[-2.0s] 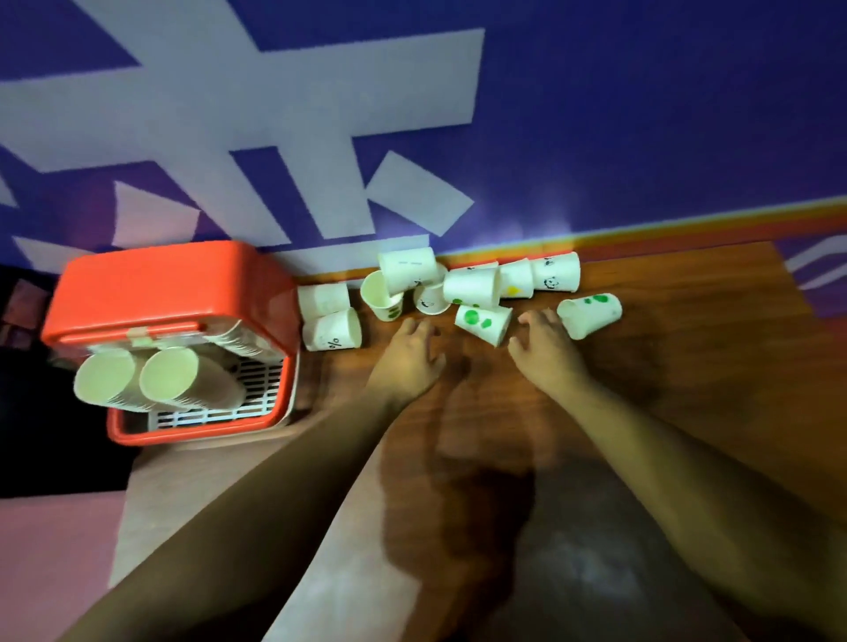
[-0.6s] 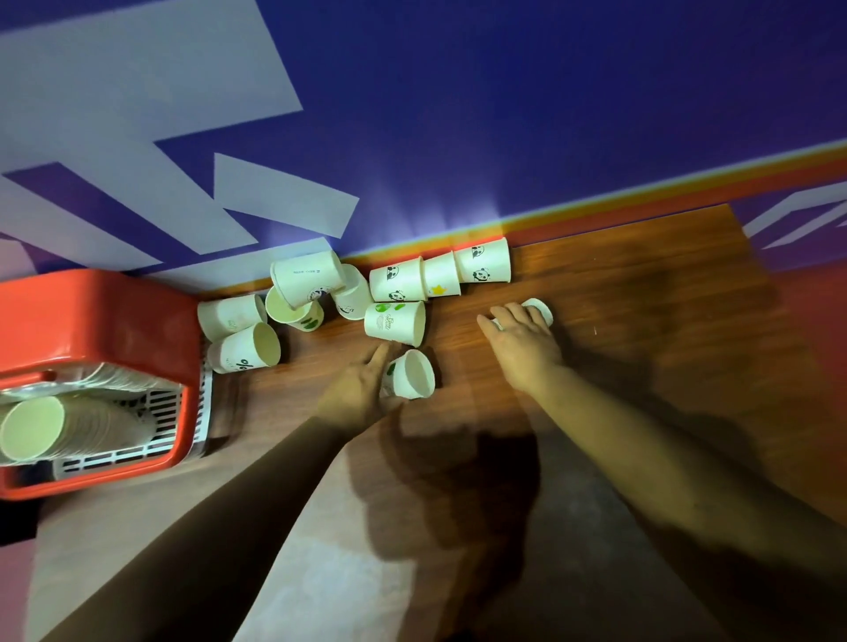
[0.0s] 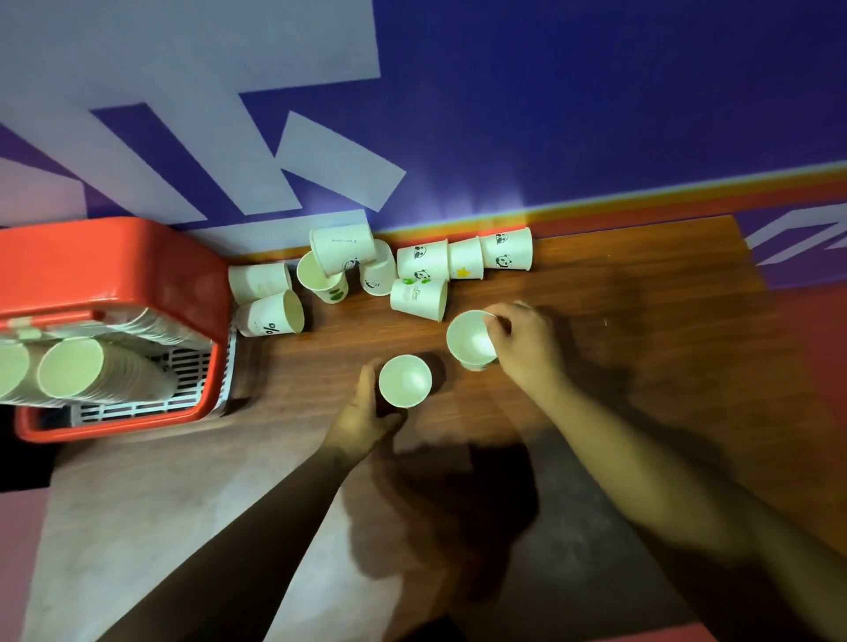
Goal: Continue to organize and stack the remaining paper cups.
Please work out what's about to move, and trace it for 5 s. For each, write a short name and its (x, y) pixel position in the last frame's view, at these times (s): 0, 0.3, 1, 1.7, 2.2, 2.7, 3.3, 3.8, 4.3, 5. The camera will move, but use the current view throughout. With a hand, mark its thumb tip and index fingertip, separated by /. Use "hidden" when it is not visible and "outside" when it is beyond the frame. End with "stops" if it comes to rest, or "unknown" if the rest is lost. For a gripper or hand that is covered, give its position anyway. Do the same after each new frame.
paper cup with green dots: (472, 339) (395, 366) (398, 397) (398, 397) hidden hidden hidden hidden hidden hidden
paper cup with black lettering: (270, 315) (270, 315) (283, 336) (378, 376) (395, 400) hidden hidden hidden hidden hidden
paper cup with green leaf print: (420, 298) (420, 298) (414, 295) (436, 308) (429, 350) (392, 398) (392, 410) (392, 410) (392, 410) hidden
white paper cup with small print: (343, 246) (343, 246) (343, 246) (343, 246) (343, 246) (343, 246) (343, 246) (328, 254) (377, 306) (387, 421)
plain white paper cup: (259, 282) (259, 282) (259, 282) (259, 282) (259, 282) (259, 282) (275, 280) (283, 293) (296, 299) (343, 376)
left hand: (403, 419)/(390, 372) (303, 370)/(286, 344) (285, 350)/(275, 311) (383, 410)/(375, 344) (403, 431)/(388, 363) (295, 377)/(286, 345) (274, 310)/(262, 269) (266, 309)/(260, 265) (293, 318)/(276, 274) (333, 402)/(312, 352)
right hand: (495, 315)/(486, 311) (413, 342)/(405, 340) (426, 290)/(447, 296) (449, 322)/(454, 321) (432, 355)/(467, 300) (384, 430)/(390, 354) (360, 292)/(375, 248) (344, 273)/(335, 237) (364, 322)/(390, 269) (389, 453)/(400, 386)

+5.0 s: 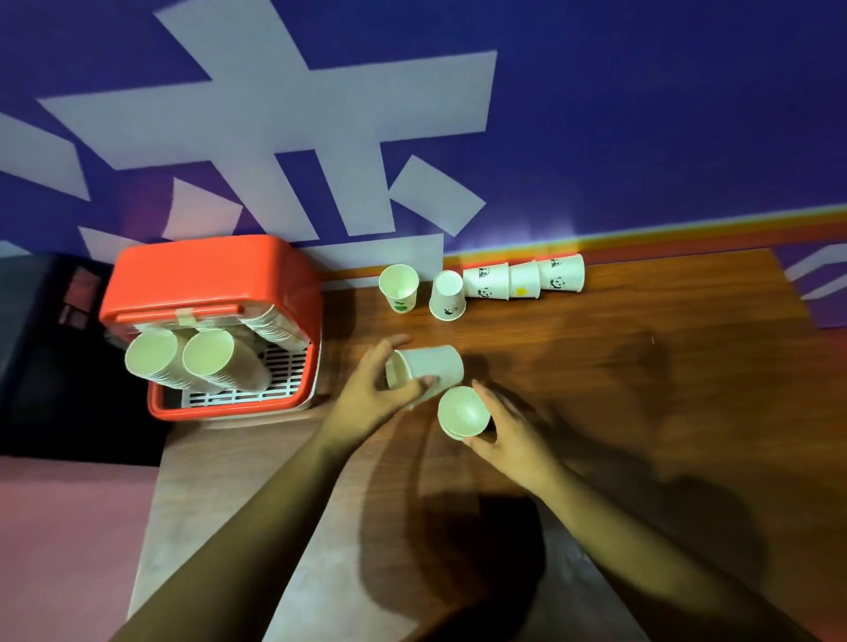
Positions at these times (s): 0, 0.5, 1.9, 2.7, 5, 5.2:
plain white paper cup: (426, 371) (448, 414) (458, 426) (458, 426) hidden hidden
paper cup with green pattern: (398, 287) (398, 287) (396, 311) (441, 406) hidden hidden
panda print paper cup: (447, 295) (447, 295) (448, 330) (496, 359) (470, 326) (470, 324)
panda print paper cup: (561, 274) (561, 274) (561, 274) (561, 274) (560, 279) (589, 265)
left hand: (435, 382)/(413, 343) (476, 434)/(460, 382) (400, 328)/(393, 323) (449, 433)/(443, 381) (485, 352)/(467, 324) (486, 350)/(459, 326)
right hand: (465, 439)/(475, 382) (472, 447)/(477, 402) (444, 329)/(455, 304) (505, 367)/(520, 369) (585, 284)/(579, 282) (607, 270)/(603, 270)

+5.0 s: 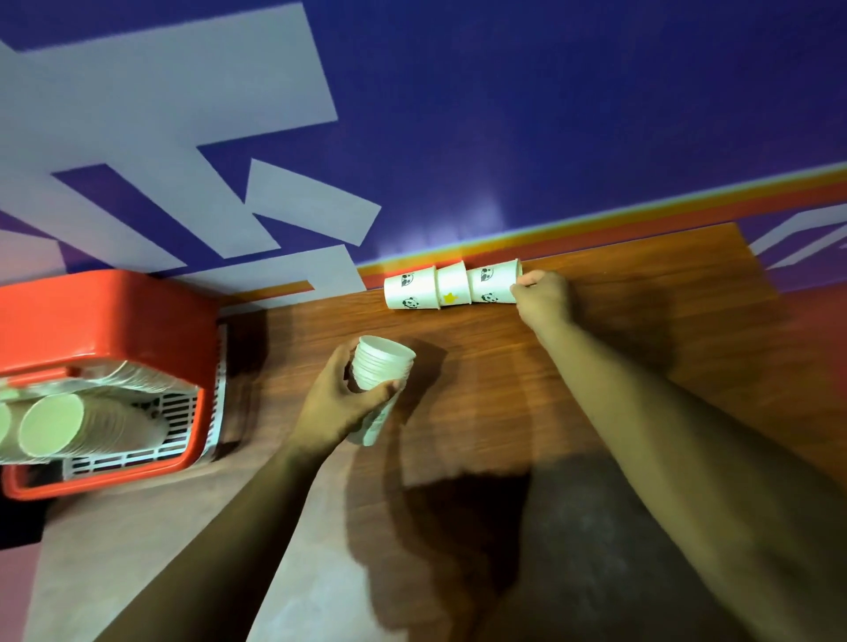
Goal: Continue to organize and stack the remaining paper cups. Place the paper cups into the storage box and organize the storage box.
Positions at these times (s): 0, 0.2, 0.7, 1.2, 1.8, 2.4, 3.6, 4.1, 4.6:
paper cup with green dots: (367, 428) (369, 419) (352, 435) (333, 452) (318, 446) (303, 460) (151, 557) (63, 572) (109, 477)
panda print paper cup: (495, 282) (521, 268) (388, 359) hidden hidden hidden hidden hidden hidden
paper cup with yellow star: (453, 285) (453, 285) (453, 285) (452, 288) (442, 299) (338, 374) hidden hidden hidden
panda print paper cup: (412, 290) (412, 290) (412, 290) (412, 290) (412, 290) (412, 290) (193, 440) hidden hidden
left hand: (397, 389)/(376, 354) (400, 385)/(368, 357) (395, 399)/(377, 353) (363, 402)/(341, 381) (359, 403)/(341, 365) (333, 414)/(324, 375) (194, 504)/(176, 446) (42, 551)/(59, 491) (28, 473)/(12, 436)
right hand: (519, 288)/(515, 286) (537, 276)/(533, 275) (407, 365)/(403, 365) (452, 286)/(462, 297) (479, 298)/(472, 299) (359, 374)/(354, 376) (214, 453)/(210, 445) (67, 535)/(107, 467) (96, 477)/(139, 406)

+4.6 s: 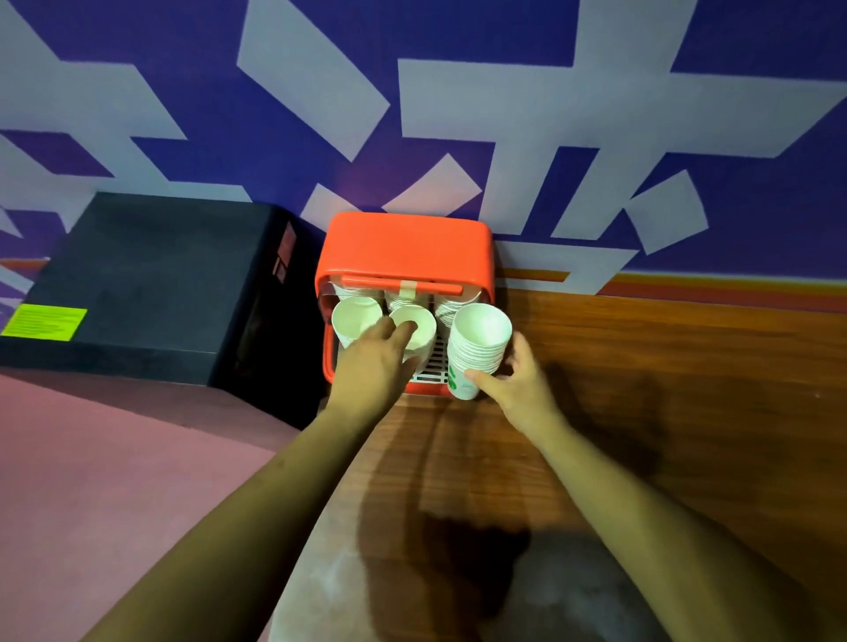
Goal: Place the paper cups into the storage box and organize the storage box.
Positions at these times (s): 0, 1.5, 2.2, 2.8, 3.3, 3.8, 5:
clear storage box lid with orange handle: (408, 289) (408, 289) (408, 289) (408, 289) (407, 287) (400, 329) (402, 334)
left hand: (417, 358)/(408, 327) (406, 365)/(385, 335) (381, 357)/(349, 319) (379, 354)/(343, 318) (367, 392)/(342, 334) (325, 333)/(328, 326) (339, 357)/(337, 342)
right hand: (464, 376)/(490, 332) (449, 370)/(476, 350) (447, 371)/(476, 348) (444, 371)/(474, 340) (407, 320)/(421, 272) (413, 395)/(412, 355) (437, 380)/(474, 344)

